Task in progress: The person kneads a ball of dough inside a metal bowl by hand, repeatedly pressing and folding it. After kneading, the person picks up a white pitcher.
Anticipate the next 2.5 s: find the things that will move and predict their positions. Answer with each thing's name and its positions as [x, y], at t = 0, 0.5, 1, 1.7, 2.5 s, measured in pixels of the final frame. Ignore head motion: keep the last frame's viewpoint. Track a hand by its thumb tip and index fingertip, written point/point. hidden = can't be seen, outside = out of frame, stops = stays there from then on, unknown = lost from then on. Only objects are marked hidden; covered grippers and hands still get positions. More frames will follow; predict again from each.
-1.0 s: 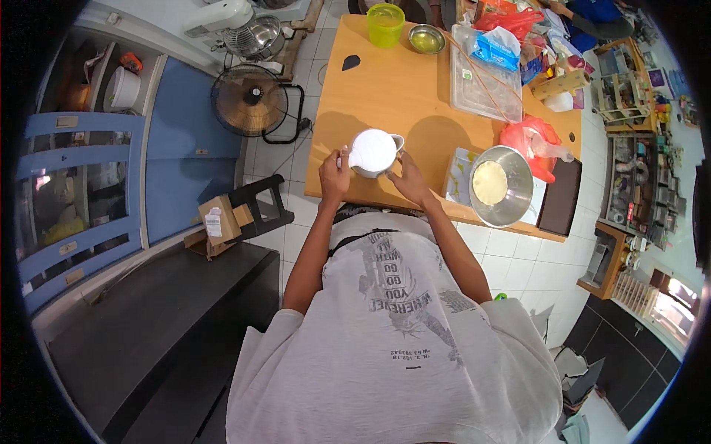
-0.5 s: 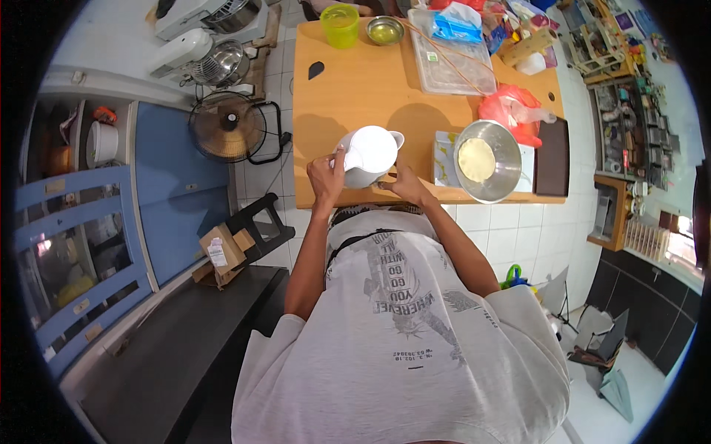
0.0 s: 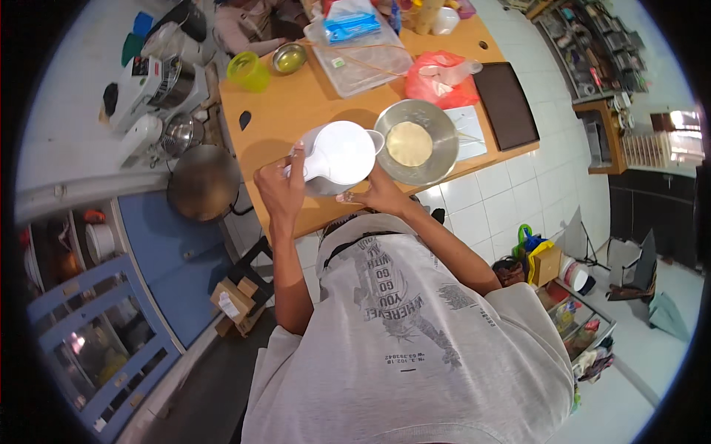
white plastic pitcher: [339, 157] [361, 149] [367, 145] [380, 139] [357, 151]
left hand: [299, 146]/[299, 155] [330, 130]/[322, 139] [344, 123]/[332, 134] [355, 117]/[340, 124] [329, 135]/[322, 153]
right hand: [337, 204]/[350, 144] [358, 199]/[370, 136] [366, 195]/[373, 133] unknown

